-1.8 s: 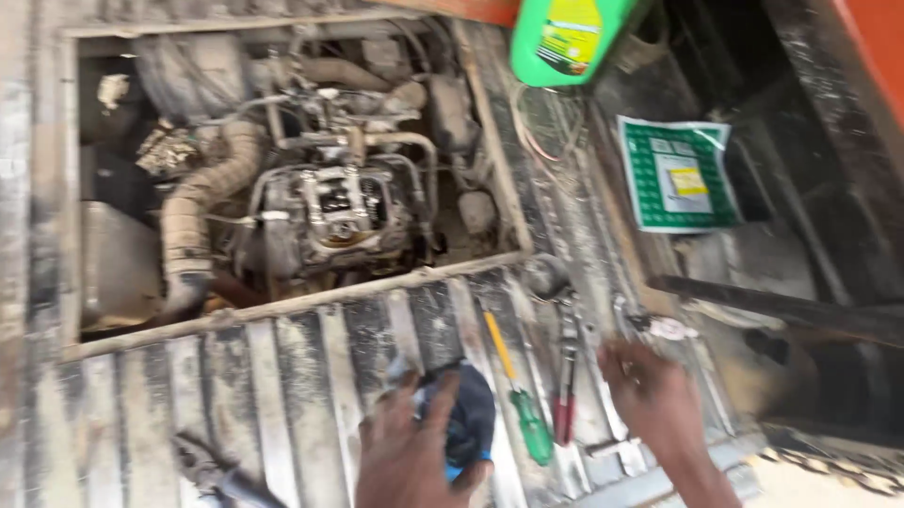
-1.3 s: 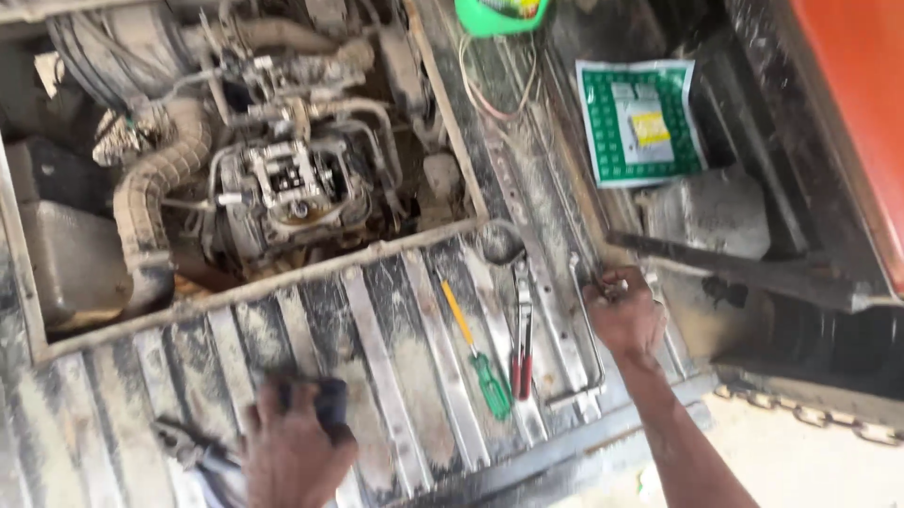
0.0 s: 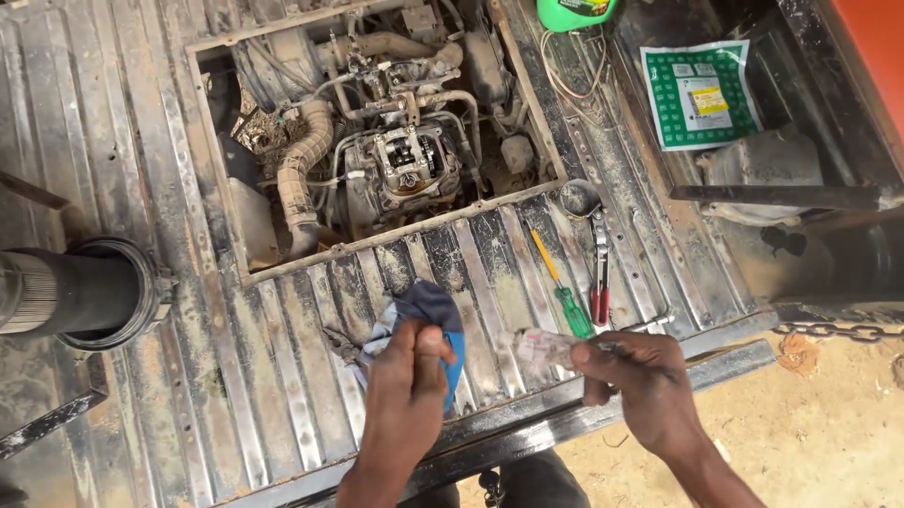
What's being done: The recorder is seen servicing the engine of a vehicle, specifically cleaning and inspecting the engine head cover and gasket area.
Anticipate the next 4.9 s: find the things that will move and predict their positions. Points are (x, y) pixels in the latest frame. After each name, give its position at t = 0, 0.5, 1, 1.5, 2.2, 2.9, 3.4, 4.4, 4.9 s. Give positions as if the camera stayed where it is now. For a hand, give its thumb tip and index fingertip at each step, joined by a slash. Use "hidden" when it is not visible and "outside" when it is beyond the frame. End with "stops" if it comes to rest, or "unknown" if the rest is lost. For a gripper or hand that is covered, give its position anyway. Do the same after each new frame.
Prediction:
blue and grey cloth rag: (427, 322) (427, 322) (427, 322) (427, 322) (427, 322) (421, 290) (379, 288) (372, 263) (372, 263)
small sealant tube: (551, 349) (510, 376) (517, 393) (524, 381) (510, 304) (510, 292) stops
green and white plastic gasket packet: (699, 95) (699, 95) (699, 95) (699, 95) (699, 95) (699, 95) (662, 94) (489, 258) (438, 289)
left hand: (444, 335)/(453, 356) (469, 381)/(458, 377) (461, 366)/(468, 415) (479, 381)/(479, 390) (487, 298)/(484, 307) (432, 303)/(418, 281) (363, 301)/(361, 281) (455, 251)/(449, 250) (411, 247)/(412, 255)
right hand: (577, 354)/(566, 366) (535, 374)/(522, 387) (544, 390)/(539, 387) (546, 379)/(542, 394) (525, 310)/(527, 300) (634, 128)/(672, 115) (656, 105)/(670, 120) (561, 222)/(542, 217) (542, 250)/(546, 242)

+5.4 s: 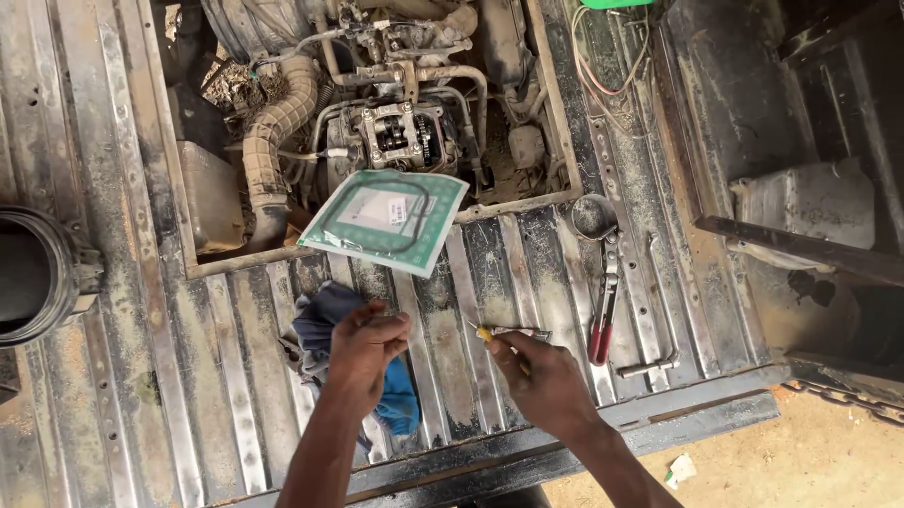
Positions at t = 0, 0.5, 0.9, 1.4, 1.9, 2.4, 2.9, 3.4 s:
green and white plastic gasket packet: (384, 219) (389, 225) (396, 230) (391, 293) (383, 299) (441, 306) (375, 285) (407, 330)
green-handled screwdriver with yellow shaft: (511, 356) (561, 317) (556, 325) (486, 357) (531, 406) (570, 422) hidden hidden
black rubber gasket ring: (379, 216) (382, 223) (393, 230) (387, 289) (381, 286) (448, 306) (371, 267) (405, 300)
left hand: (406, 314)/(388, 302) (436, 283)/(411, 240) (414, 296)/(418, 255) (386, 375)/(331, 356) (381, 342)/(383, 336) (417, 377)/(404, 356) (399, 335)/(380, 311) (426, 371)/(423, 346)
right hand: (499, 344)/(492, 337) (536, 304)/(536, 309) (534, 312)/(530, 314) (445, 354)/(441, 335) (444, 378)/(454, 383) (471, 359)/(481, 382) (561, 338)/(578, 316) (447, 367)/(439, 339)

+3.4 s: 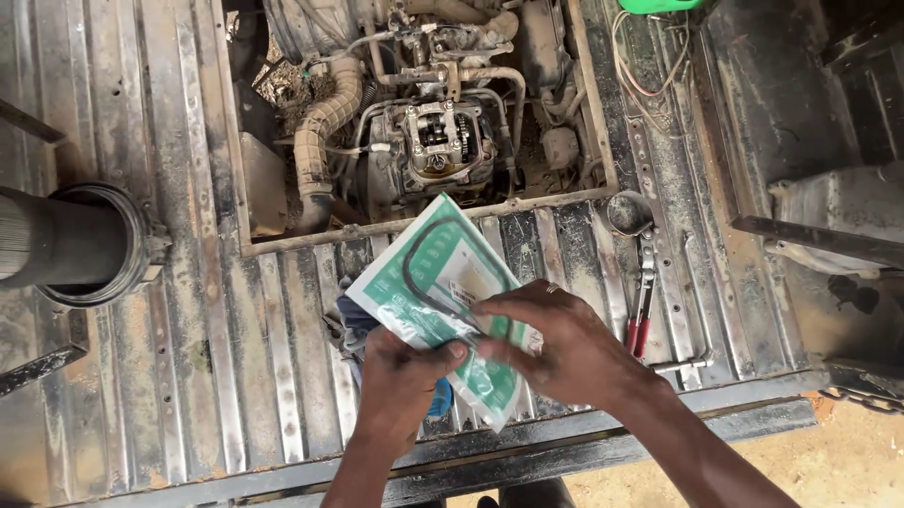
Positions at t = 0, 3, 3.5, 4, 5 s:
grey metal engine head cover: (840, 219) (822, 217) (861, 234) (864, 344) (513, 354)
black rubber gasket ring: (449, 275) (836, 258) (859, 210) (893, 420) (615, 266)
right hand: (484, 343)/(477, 317) (867, 170)/(896, 177) outside outside (615, 311)/(572, 317)

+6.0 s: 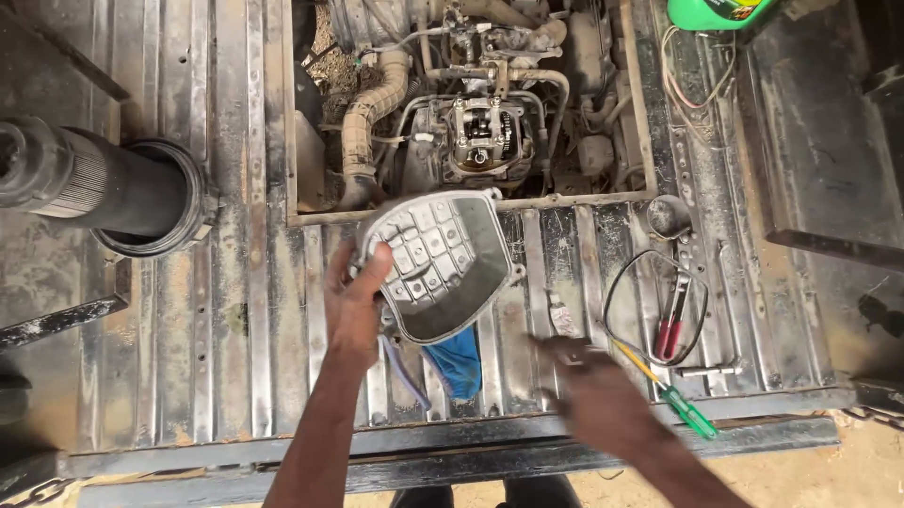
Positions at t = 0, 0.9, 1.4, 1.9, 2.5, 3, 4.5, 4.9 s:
blue and grey cloth rag: (452, 361) outside (405, 425) (374, 499) outside (387, 441) (388, 311) (456, 398)
grey metal engine head cover: (441, 265) (358, 329) (349, 425) (356, 443) (302, 415) (359, 422) (376, 416) (325, 373)
left hand: (384, 257)/(364, 235) (324, 327)/(304, 277) (358, 458)/(328, 351) (322, 457)/(315, 375) (184, 424)/(244, 343) (288, 456)/(323, 354) (335, 331)/(324, 325) (292, 301)/(278, 305)
right hand: (541, 395)/(526, 333) outside/(687, 492) (461, 434)/(432, 413) outside/(351, 499) outside outside/(353, 470) (441, 349)/(407, 279) (493, 421)/(455, 373)

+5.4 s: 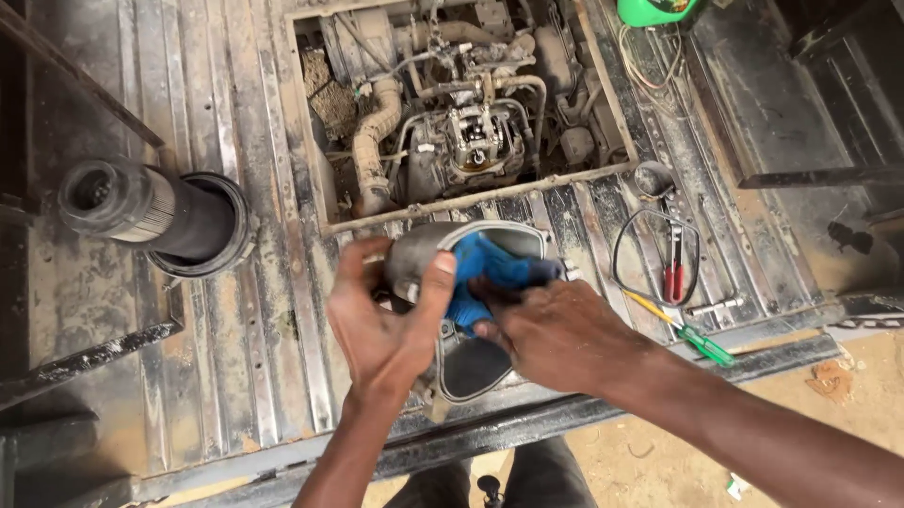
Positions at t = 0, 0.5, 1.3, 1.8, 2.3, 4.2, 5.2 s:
blue and grey cloth rag: (487, 279) (453, 352) (477, 352) (541, 337) hidden (692, 286) (692, 286)
grey metal engine head cover: (473, 303) (471, 289) (490, 307) (490, 323) (451, 273) (483, 277) (483, 277)
black rubber gasket ring: (655, 258) (655, 258) (655, 258) (655, 258) (655, 258) (698, 245) (502, 288)
left hand: (444, 260)/(397, 243) (418, 281)/(390, 256) (427, 284)/(413, 273) (454, 277)/(429, 260) (376, 245)/(377, 239) unknown
right hand: (484, 328)/(486, 275) (485, 311)/(462, 356) (505, 440)/(464, 417) (581, 409)/(539, 365) unknown

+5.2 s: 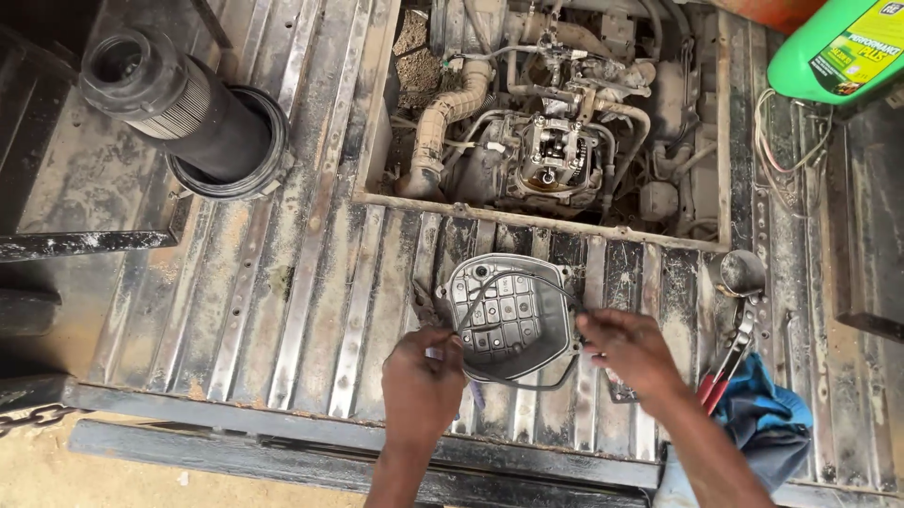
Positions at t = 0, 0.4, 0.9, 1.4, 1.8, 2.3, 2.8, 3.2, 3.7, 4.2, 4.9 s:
grey metal engine head cover: (508, 316) (508, 316) (508, 316) (508, 316) (508, 316) (508, 316) (508, 316) (508, 316) (508, 316) (494, 301) (499, 303)
black rubber gasket ring: (517, 327) (510, 310) (502, 301) (505, 295) (503, 297) (496, 298) (497, 301) (496, 297) (496, 296) (491, 293) (504, 296)
left hand: (453, 339)/(452, 339) (447, 347)/(448, 346) (441, 278)/(420, 280) (455, 255)/(446, 256) (461, 252)/(451, 261) (464, 249)/(448, 262) (464, 251)/(446, 261) (452, 261)/(446, 262) (449, 253)/(446, 257) (439, 259)/(439, 261) (440, 262)/(429, 273)
right hand: (579, 318)/(581, 318) (566, 281)/(567, 260) (540, 268)/(539, 245) (509, 251)/(514, 242) (500, 247)/(510, 244) (495, 253)/(491, 246) (473, 255)/(479, 244) (474, 247)/(480, 241) (490, 245)/(492, 240) (481, 247)/(489, 241) (494, 244)/(504, 242)

